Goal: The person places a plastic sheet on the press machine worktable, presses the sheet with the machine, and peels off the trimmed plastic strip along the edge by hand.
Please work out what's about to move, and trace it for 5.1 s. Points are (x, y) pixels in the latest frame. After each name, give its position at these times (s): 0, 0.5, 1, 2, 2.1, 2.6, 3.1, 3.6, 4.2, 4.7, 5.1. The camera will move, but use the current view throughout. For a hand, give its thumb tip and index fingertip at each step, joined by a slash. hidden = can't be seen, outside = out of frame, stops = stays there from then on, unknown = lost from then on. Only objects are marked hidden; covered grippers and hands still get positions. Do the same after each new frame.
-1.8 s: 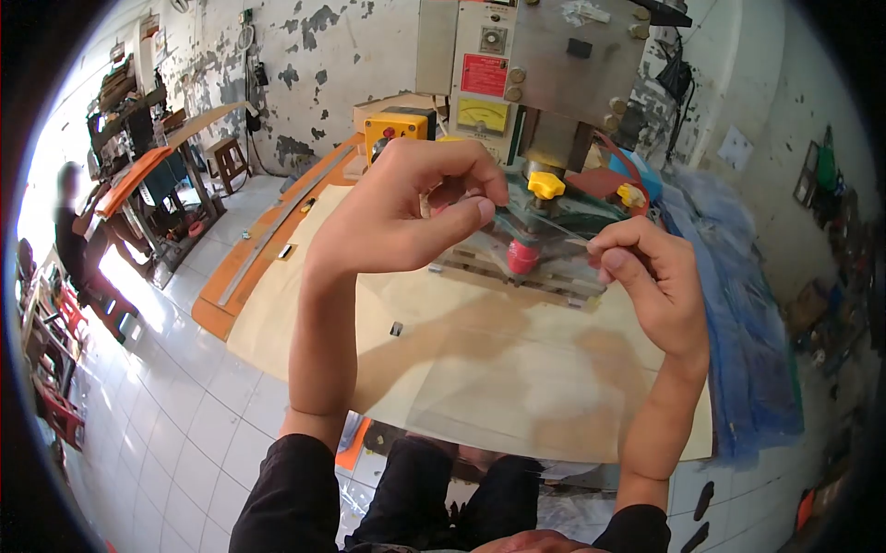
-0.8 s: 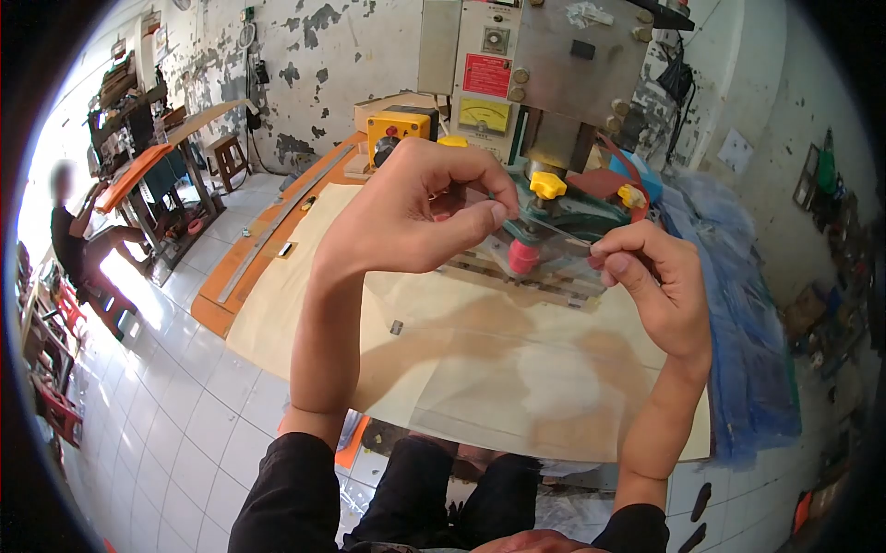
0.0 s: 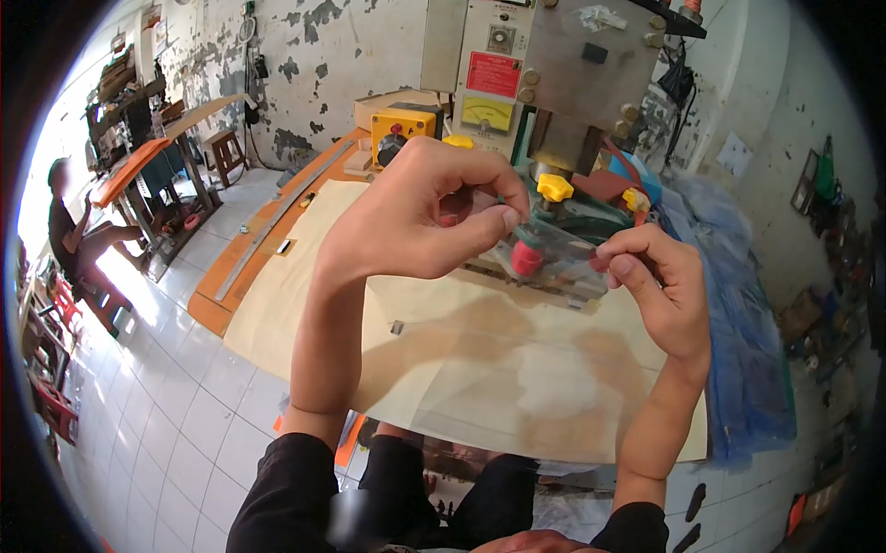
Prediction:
clear plastic sheet: (515, 340) (513, 343) (523, 346) (521, 343) (522, 344) (523, 344) (517, 345) (512, 346) (509, 347) (514, 371) (510, 375)
left hand: (503, 217)/(504, 219) (510, 256)/(502, 226) (522, 277)/(511, 233) (522, 252)/(496, 240) (521, 253)/(495, 240) (521, 251)/(495, 241) (517, 249)/(496, 240) (513, 236)/(497, 230) (517, 248)/(508, 240) (553, 289)/(542, 273) (556, 288)/(542, 274)
right hand: (615, 256)/(604, 253) (612, 259)/(602, 256) (615, 266)/(604, 259) (614, 261)/(615, 248) (614, 261)/(614, 249) (613, 265)/(611, 251) (612, 264)/(610, 250) (609, 261)/(609, 249) (601, 263)/(600, 248) (574, 280)/(574, 275) (574, 279)/(576, 278)

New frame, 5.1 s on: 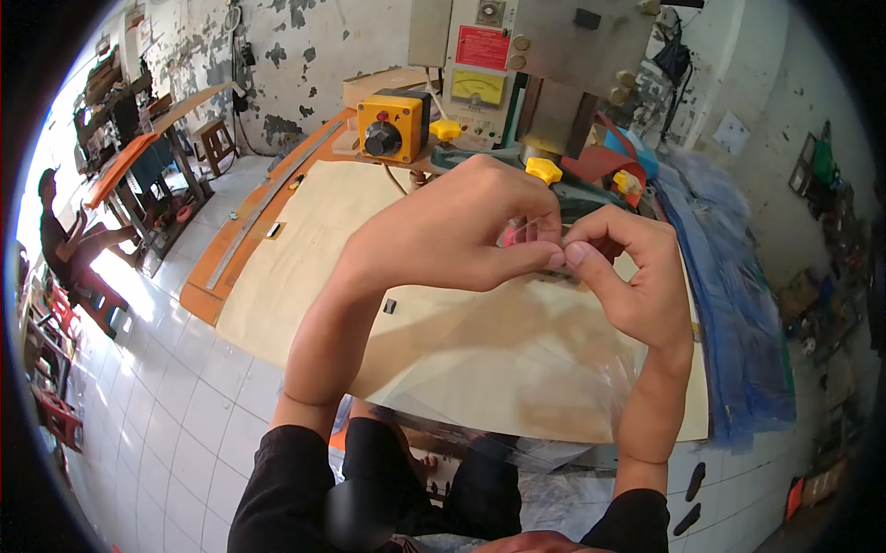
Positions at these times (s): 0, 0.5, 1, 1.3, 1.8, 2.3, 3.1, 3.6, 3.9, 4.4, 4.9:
clear plastic sheet: (505, 353) (509, 349) (509, 348) (513, 346) (513, 345) (508, 344) (504, 344) (502, 347) (503, 340) (500, 322) (500, 305)
left hand: (552, 259)/(537, 244) (558, 259)/(541, 237) (552, 270)/(532, 255) (559, 264)/(543, 250) (557, 265)/(543, 250) (557, 264)/(540, 244) (560, 265)/(533, 250) (554, 266)/(529, 253) (542, 243)/(517, 238) (517, 211)/(490, 210) (481, 171)/(449, 176)
right hand: (571, 249)/(573, 249) (575, 247)/(577, 246) (572, 253)/(578, 251) (572, 249)/(580, 250) (573, 250)/(582, 252) (561, 243)/(572, 247) (568, 239)/(572, 249) (576, 237)/(577, 249) (584, 244)/(588, 247) (593, 240)/(590, 241) (607, 250)/(609, 246)

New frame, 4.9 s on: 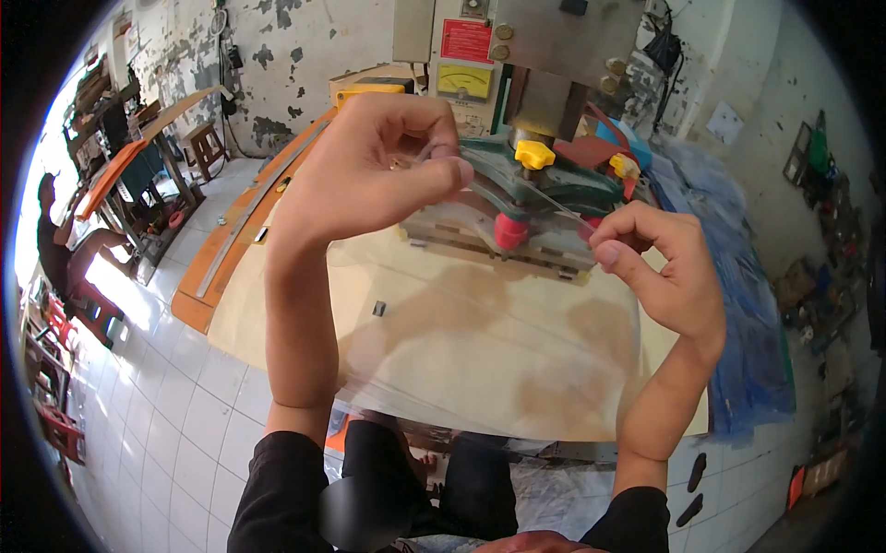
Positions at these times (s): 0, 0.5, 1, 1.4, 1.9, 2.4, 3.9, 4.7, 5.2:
clear plastic sheet: (487, 311) (494, 294) (491, 283) (512, 280) (505, 274) (505, 270) (545, 270) (550, 261) (550, 255)
left hand: (462, 168)/(428, 175) (419, 132)/(395, 142) (371, 108)/(355, 124) (363, 105)/(349, 119) (356, 99)/(337, 113) (354, 99)/(336, 115) (425, 114)/(409, 125) (431, 106)/(425, 117) (426, 92)/(424, 98)
right hand: (601, 248)/(603, 244) (633, 245)/(634, 235) (680, 244)/(682, 235) (696, 257)/(694, 237) (682, 235)/(672, 219) (689, 221)/(683, 209) (734, 202)/(727, 190) (753, 209)/(744, 196) (752, 205)/(742, 189)

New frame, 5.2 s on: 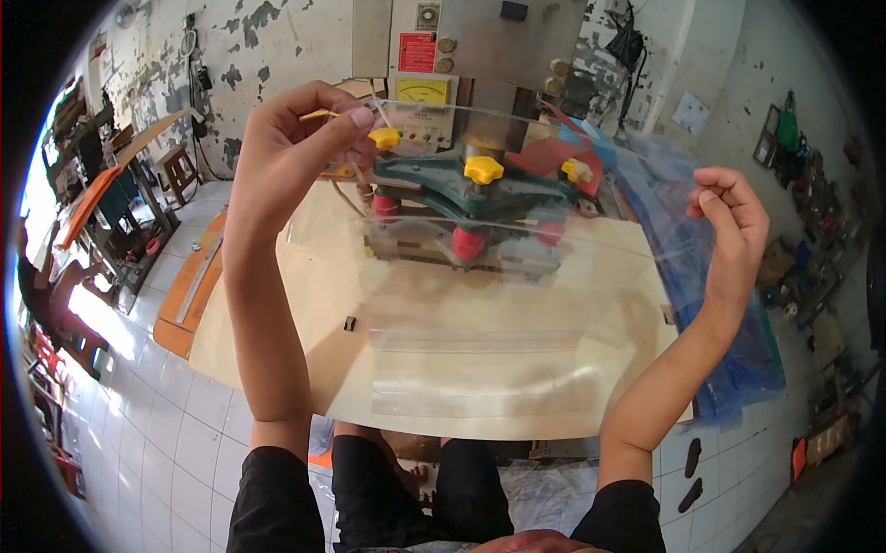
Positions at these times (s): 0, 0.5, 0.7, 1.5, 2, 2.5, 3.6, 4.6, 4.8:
clear plastic sheet: (496, 260) (495, 261) (492, 260) (454, 276) (451, 276) (448, 274) (448, 290) (471, 309) (468, 307)
left hand: (366, 116)/(367, 120) (367, 116)/(362, 119) (363, 115)/(360, 117) (387, 129)/(380, 132) (385, 133)/(380, 132) (386, 131)/(382, 133) (414, 165)/(404, 163) (426, 189)/(453, 169) (416, 188)/(449, 168)
right hand: (707, 190)/(695, 175) (707, 191)/(696, 176) (706, 190)/(695, 175) (776, 522)/(740, 492) (773, 545)/(734, 524) (755, 542)/(728, 551) (549, 227)/(543, 185) (581, 207)/(576, 207) (580, 210)/(575, 211)

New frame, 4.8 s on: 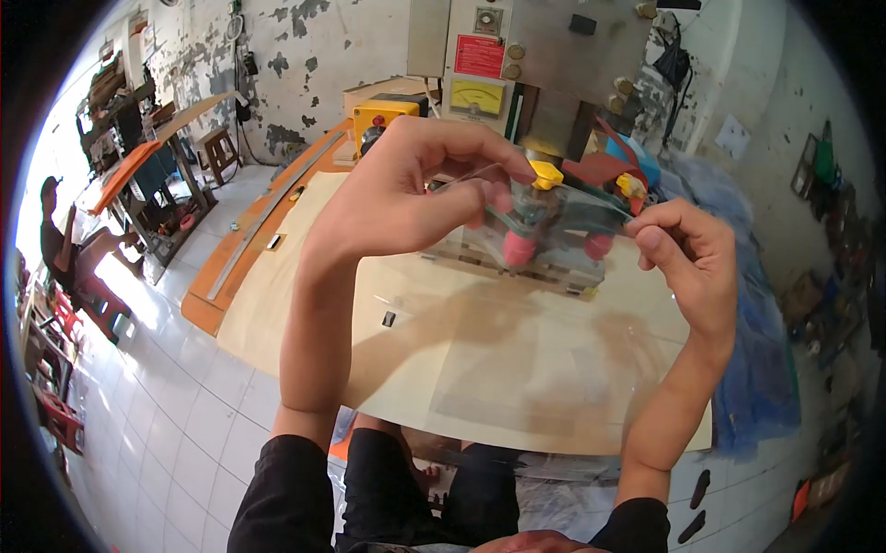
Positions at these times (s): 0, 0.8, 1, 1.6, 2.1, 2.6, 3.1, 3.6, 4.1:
clear plastic sheet: (526, 315) (522, 317) (522, 318) (529, 319) (529, 320) (532, 319) (529, 322) (527, 350) (533, 350)
left hand: (488, 192)/(520, 175) (507, 210)/(521, 163) (518, 217)/(523, 170) (514, 182)/(518, 169) (505, 172)/(512, 171) (517, 186)/(511, 194) (516, 199)/(498, 202) (565, 235)/(539, 238) (577, 219)/(535, 242)
right hand: (640, 230)/(634, 230) (640, 232)/(635, 232) (640, 234)/(635, 234) (647, 236)/(642, 234) (646, 238)/(642, 235) (628, 236)/(627, 235) (625, 229)/(618, 233) (584, 248)/(584, 247) (597, 247)/(597, 248)

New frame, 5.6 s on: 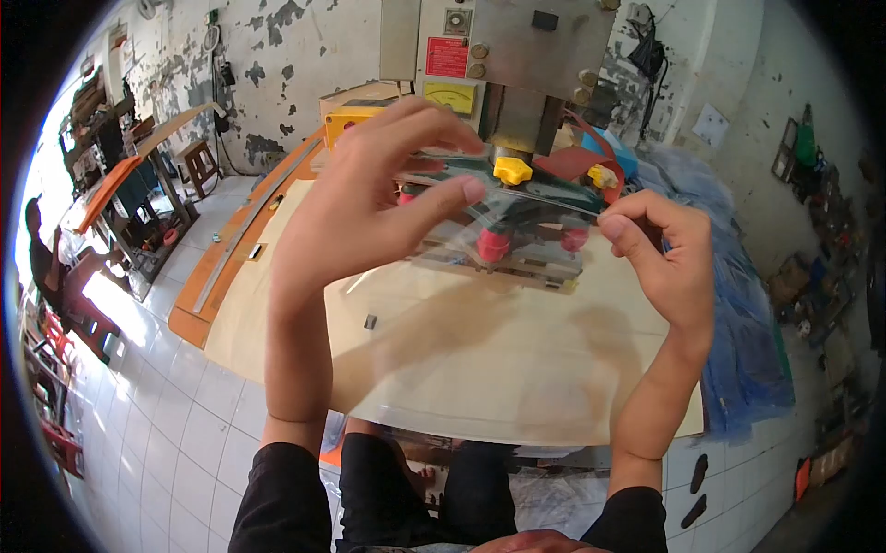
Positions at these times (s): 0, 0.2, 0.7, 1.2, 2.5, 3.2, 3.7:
clear plastic sheet: (491, 321) (495, 319) (494, 334) (493, 335) (496, 336) (489, 339) (487, 343)
left hand: (473, 187)/(475, 153) (474, 173)/(473, 131) (518, 222)/(527, 199) (508, 221)/(516, 211) (504, 231)/(523, 225) (512, 235)/(521, 224) (521, 231)/(527, 217)
right hand: (606, 220)/(608, 224) (602, 225)/(605, 227) (591, 237)/(595, 238) (592, 237)/(597, 237) (591, 238)/(596, 237) (588, 244)/(593, 238) (580, 251)/(583, 244)

